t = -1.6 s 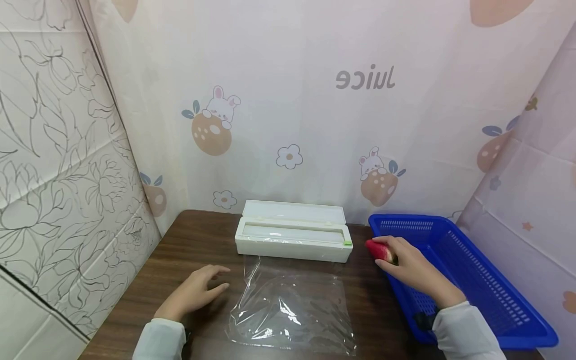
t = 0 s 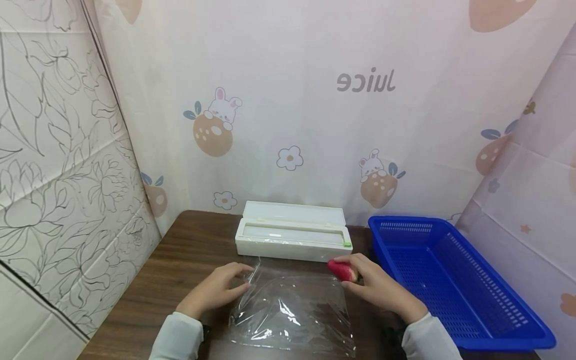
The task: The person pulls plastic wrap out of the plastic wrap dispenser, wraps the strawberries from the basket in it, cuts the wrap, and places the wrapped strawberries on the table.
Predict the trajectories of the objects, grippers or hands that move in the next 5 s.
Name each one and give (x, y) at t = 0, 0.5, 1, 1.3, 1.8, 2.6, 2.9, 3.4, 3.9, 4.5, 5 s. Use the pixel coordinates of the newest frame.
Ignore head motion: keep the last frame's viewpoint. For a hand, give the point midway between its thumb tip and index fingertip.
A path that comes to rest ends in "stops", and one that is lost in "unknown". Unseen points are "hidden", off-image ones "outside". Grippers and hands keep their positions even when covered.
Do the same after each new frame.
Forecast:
red strawberry: (342, 271) (329, 279) (320, 282) (312, 286) (303, 293) (296, 297) (296, 299) (294, 304) (292, 315) (291, 320) (291, 321)
left hand: (260, 281) (267, 280) (277, 280) (284, 282) (295, 289) (300, 300) (300, 302) (296, 306) (295, 317) (293, 323) (292, 324)
right hand: (346, 275) (337, 283) (327, 287) (320, 290) (312, 298) (306, 302) (306, 303) (305, 310) (303, 321) (301, 325) (300, 326)

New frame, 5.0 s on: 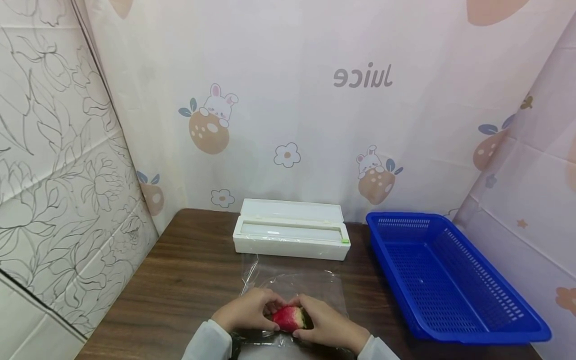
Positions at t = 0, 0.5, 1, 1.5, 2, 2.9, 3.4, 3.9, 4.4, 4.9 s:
left hand: (290, 321) (290, 322) (282, 316) (273, 335) (273, 343) (271, 337) (281, 328) (302, 325) (303, 323) (302, 319)
right hand: (298, 323) (298, 323) (306, 320) (321, 331) (326, 350) (331, 345) (329, 340) (329, 336) (330, 329) (332, 318)

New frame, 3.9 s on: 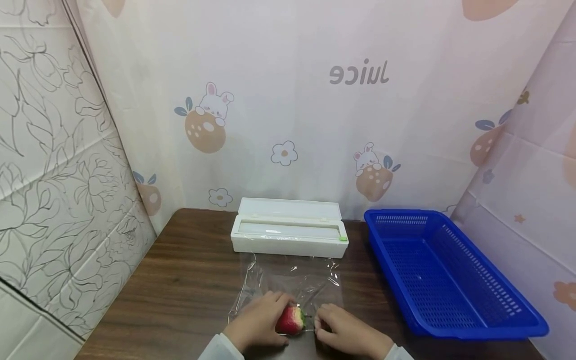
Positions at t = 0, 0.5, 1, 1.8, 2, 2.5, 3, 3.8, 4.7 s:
red strawberry: (290, 320) (289, 318) (290, 317) (291, 310) (290, 310) (288, 309) (286, 304) (286, 296) (287, 291)
clear plastic wrap sheet: (291, 295) (291, 292) (291, 287) (292, 284) (292, 284) (291, 282) (292, 280) (291, 276) (291, 274)
left hand: (301, 324) (302, 322) (301, 318) (301, 313) (301, 310) (293, 303) (283, 297) (292, 299) (294, 294)
right hand: (328, 335) (329, 328) (331, 316) (309, 328) (306, 323) (301, 316) (298, 306) (299, 295) (302, 296)

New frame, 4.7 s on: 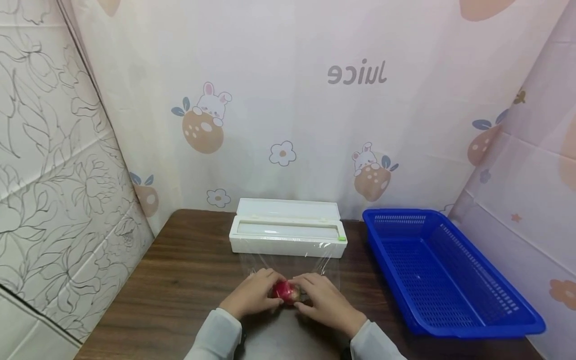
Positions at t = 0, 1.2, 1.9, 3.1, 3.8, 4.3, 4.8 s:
red strawberry: (286, 291) (286, 285) (285, 280) (285, 273) (286, 270) stops
clear plastic wrap sheet: (290, 274) (289, 270) (288, 268) (283, 267) (286, 264) stops
left hand: (293, 294) (292, 286) (281, 281) (267, 263) (294, 270) stops
right hand: (301, 296) (299, 289) (298, 281) (298, 273) (299, 268) stops

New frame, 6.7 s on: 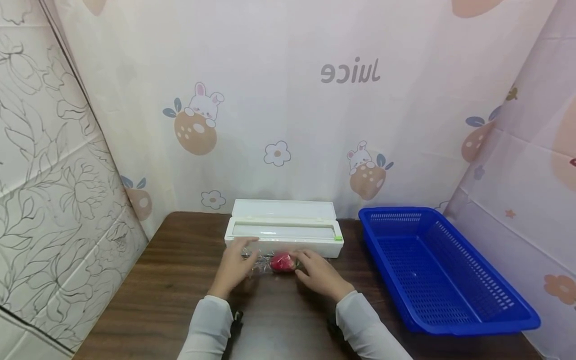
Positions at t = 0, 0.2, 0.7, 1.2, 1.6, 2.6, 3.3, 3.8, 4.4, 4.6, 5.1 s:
green slide cutter: (338, 238) (338, 238) (338, 238) (338, 238) (338, 238) (337, 238) (336, 240) (334, 239) (332, 239) (330, 239) (325, 238)
left hand: (265, 247) (246, 235) (241, 233) stops
right hand: (301, 264) (301, 264) (303, 261) (307, 261) (320, 243) (339, 235) (339, 241) (339, 242) (337, 242) stops

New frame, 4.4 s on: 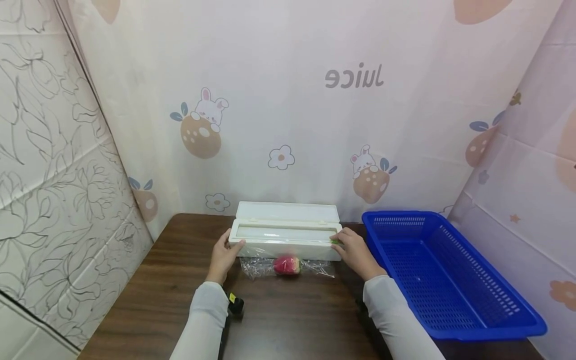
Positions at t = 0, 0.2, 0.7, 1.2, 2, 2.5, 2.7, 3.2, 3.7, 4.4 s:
green slide cutter: (335, 241) (333, 241) (328, 241) (325, 241) (325, 240) (324, 240) (323, 240) (321, 240) (318, 239) (312, 239)
right hand: (340, 244) (339, 244) (336, 243) (335, 243) (331, 242) (327, 243) (326, 243) (326, 243) (324, 243) (320, 241)

